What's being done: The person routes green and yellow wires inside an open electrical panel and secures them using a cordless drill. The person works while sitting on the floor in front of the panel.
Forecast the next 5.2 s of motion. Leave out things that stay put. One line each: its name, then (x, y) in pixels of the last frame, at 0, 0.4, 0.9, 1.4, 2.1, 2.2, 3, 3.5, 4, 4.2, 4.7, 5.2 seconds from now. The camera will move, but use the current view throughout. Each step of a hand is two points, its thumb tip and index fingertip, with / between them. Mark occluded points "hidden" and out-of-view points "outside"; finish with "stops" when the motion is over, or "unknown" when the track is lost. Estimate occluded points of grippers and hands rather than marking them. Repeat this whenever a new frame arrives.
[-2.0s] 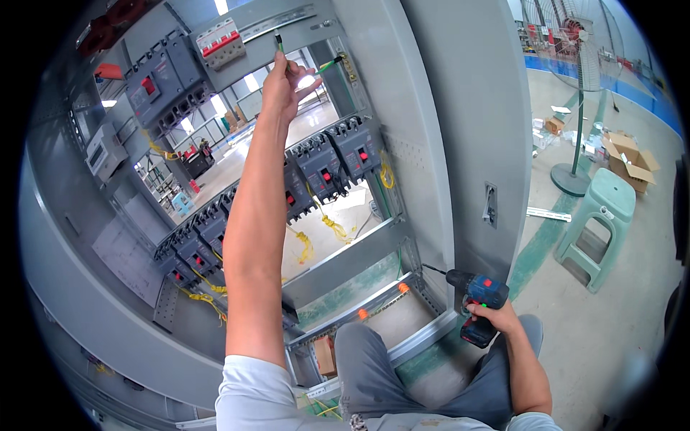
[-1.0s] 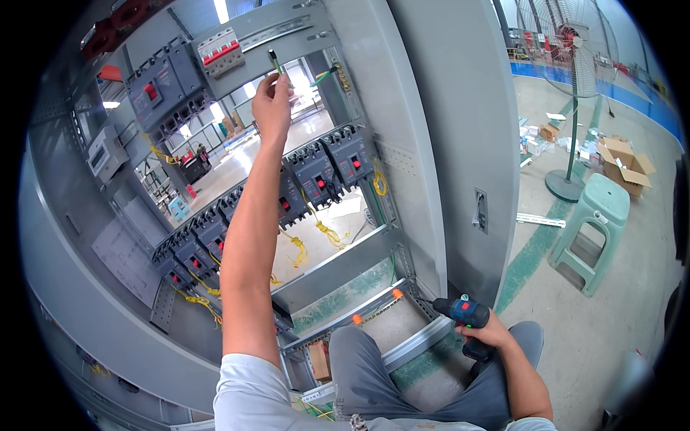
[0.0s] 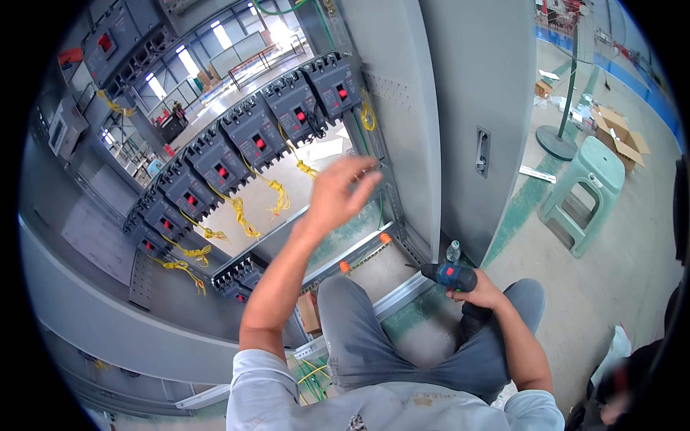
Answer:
blue and black cordless drill: (455, 279) (439, 294) (435, 298) (439, 304) (437, 304) (439, 305) (437, 308) (429, 312) (430, 323) (430, 320) stops
left hand: (375, 176)/(373, 162) (372, 158)/(365, 146) (331, 6)/(313, 14) outside outside outside (345, 4)/(327, 2) (366, 239)/(362, 237) (385, 228)/(386, 228) (389, 225)/(390, 226) (385, 226)/(388, 229) (382, 229)/(384, 234)
right hand: (450, 296)/(452, 289) (440, 310)/(440, 296) (438, 314)/(434, 295) (440, 318)/(436, 297) (444, 315)/(437, 293) (443, 317)/(434, 295) (444, 317)/(435, 300) (425, 322)/(426, 319) (428, 327)/(432, 325) (420, 314)/(423, 314) (388, 230)/(388, 226) (388, 222)/(385, 222)

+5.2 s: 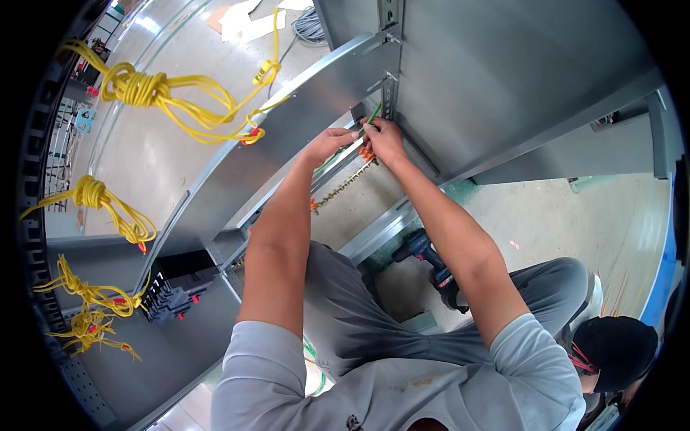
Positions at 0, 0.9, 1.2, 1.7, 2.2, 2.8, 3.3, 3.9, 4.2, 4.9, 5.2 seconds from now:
long green and yellow wire: (365, 125) (364, 123) (370, 117) (368, 110) (376, 108) (353, 139) (363, 134) (355, 139) (340, 157) (245, 240) (244, 234)
left hand: (357, 135)/(358, 139) (358, 132)/(354, 141) (363, 130)/(358, 138) (367, 124)/(362, 131) (365, 130)/(366, 134) (344, 146)/(339, 147) (318, 167)/(318, 165) (257, 225)/(258, 223) (253, 228)/(256, 220) (214, 235)/(217, 229) (213, 228)/(216, 224)
right hand: (366, 126)/(361, 124) (368, 127)/(363, 123) (371, 131)/(369, 120) (366, 143)/(374, 121) (377, 147)/(371, 114) (388, 139)/(383, 120) (322, 160)/(338, 158) (308, 169)/(318, 164) (266, 217)/(272, 207) (266, 219)/(267, 207) (265, 220)/(268, 211)

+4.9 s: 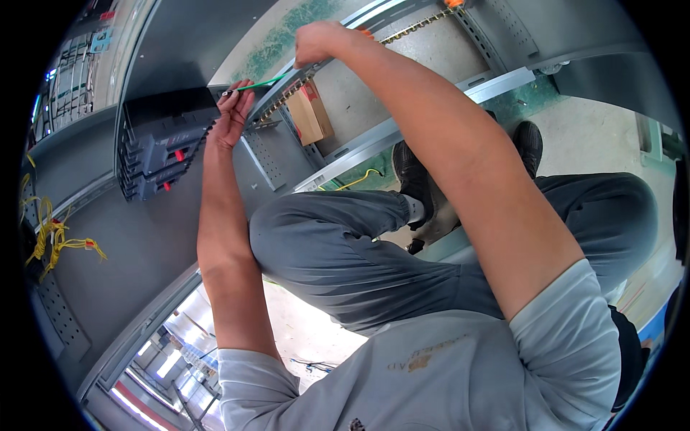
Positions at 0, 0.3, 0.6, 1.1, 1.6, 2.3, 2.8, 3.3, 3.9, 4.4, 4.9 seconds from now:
long green and yellow wire: (270, 82) (271, 77) (275, 69) (277, 58) (277, 54) (292, 64) outside outside outside outside outside
left hand: (235, 89)/(240, 82) (234, 82)/(239, 78) (238, 76)/(244, 74) (236, 67)/(251, 59) (236, 55)/(241, 49) (279, 51)/(287, 54) (297, 64)/(300, 63) (294, 64)/(297, 56) (296, 66)/(299, 67) (295, 61)/(300, 62) (294, 57)/(301, 64)
right hand: (303, 64)/(306, 52) (302, 65)/(306, 57) (300, 62)/(300, 58) (293, 55)/(294, 54) (295, 51)/(292, 50) (307, 57)/(309, 53) (258, 44)/(266, 50) (253, 49)/(271, 64) (272, 83)/(288, 84) (281, 89)/(293, 82) (301, 93)/(307, 84)

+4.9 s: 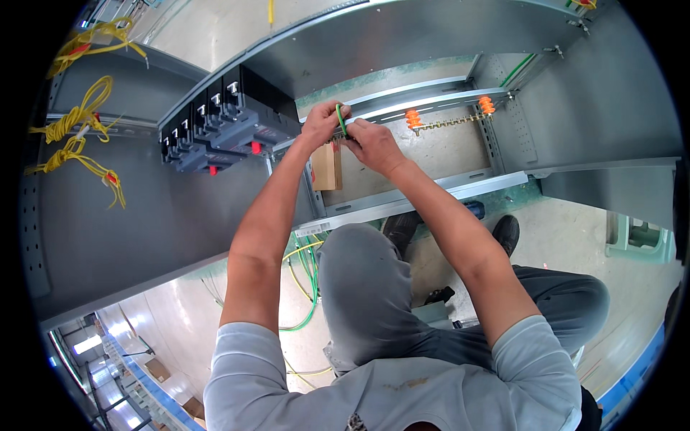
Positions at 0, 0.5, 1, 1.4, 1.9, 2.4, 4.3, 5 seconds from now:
blue and black cordless drill: (473, 210) (473, 210) (473, 210) (473, 210) (473, 210) (471, 218) (384, 206) (379, 205)
long green and yellow wire: (505, 83) (496, 82) (457, 90) (468, 92) (473, 89) (444, 75) (465, 89) (465, 89)
left hand: (348, 108)/(348, 116) (349, 115)/(351, 117) (350, 142)/(349, 108) (352, 144)/(347, 115) (353, 142)/(350, 117) (350, 133)/(350, 108) (354, 146)/(351, 135) (359, 145)/(354, 133)
right hand: (346, 142)/(353, 136) (354, 148)/(365, 143) (350, 145)/(349, 144) (352, 145)/(347, 144) (391, 180)/(392, 182) (468, 222)/(484, 216) (377, 198)/(370, 202) (373, 198)/(366, 198)

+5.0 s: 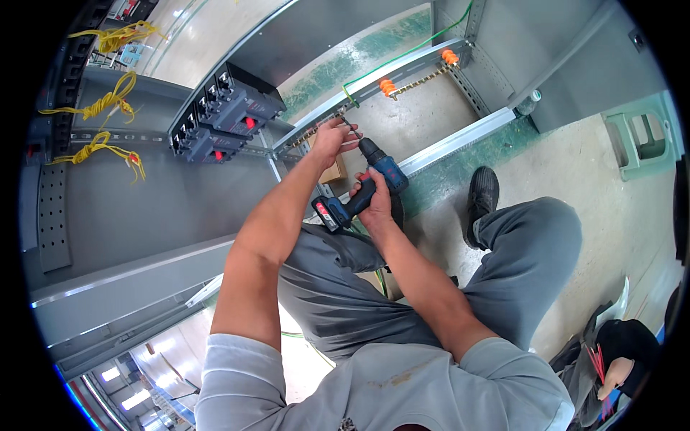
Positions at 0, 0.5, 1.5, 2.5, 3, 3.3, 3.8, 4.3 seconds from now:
blue and black cordless drill: (381, 176) (375, 177) (378, 173) (382, 174) (385, 173) (379, 175) (381, 173) (403, 171)
left hand: (348, 127)/(343, 120) (347, 126)/(341, 119) (325, 111)/(334, 110) (333, 115)/(337, 115) (336, 115)/(344, 116) (333, 116)/(342, 116) (336, 116)/(345, 114) (349, 113)/(363, 107)
right hand: (372, 169)/(367, 172) (363, 171)/(359, 179) (363, 168)/(358, 174) (368, 170)/(366, 174) (373, 170)/(372, 173) (364, 173)/(367, 175) (372, 170)/(368, 174) (397, 170)/(388, 162)

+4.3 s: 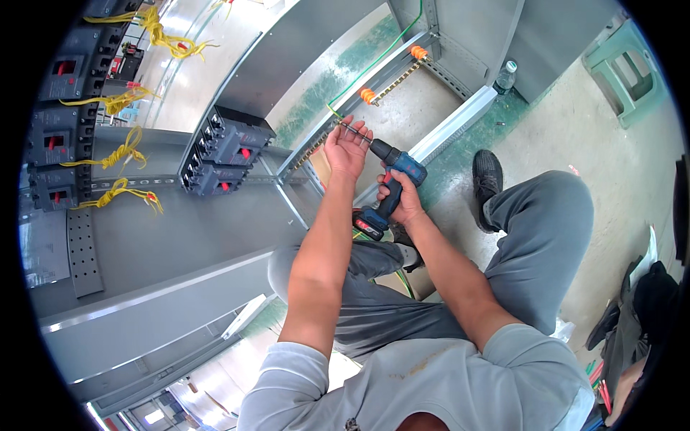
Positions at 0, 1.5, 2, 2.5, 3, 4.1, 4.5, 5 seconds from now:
blue and black cordless drill: (400, 171) (419, 172) (410, 178) (404, 179) (382, 189) (375, 194) (388, 191) (383, 186)
long green and yellow wire: (386, 51) (379, 68) (377, 69) (375, 69) (372, 71) (365, 80) (373, 70) (375, 65)
small brass screw: (340, 122) (359, 122) (345, 129) (344, 133) (332, 138) (325, 140) (336, 139) (334, 134)
left hand: (338, 127)/(351, 119) (335, 116)/(340, 120) (329, 119)/(335, 125) (329, 122)/(335, 128) (322, 130)/(328, 137) (318, 138)/(322, 143) (329, 134)/(333, 138) (323, 131)/(328, 137)
right hand: (394, 171)/(385, 166) (413, 171)/(404, 166) (401, 178)/(395, 173) (395, 180)/(391, 181) (369, 191)/(368, 190) (361, 196)/(361, 195) (375, 194)/(374, 192) (369, 190)/(367, 188)

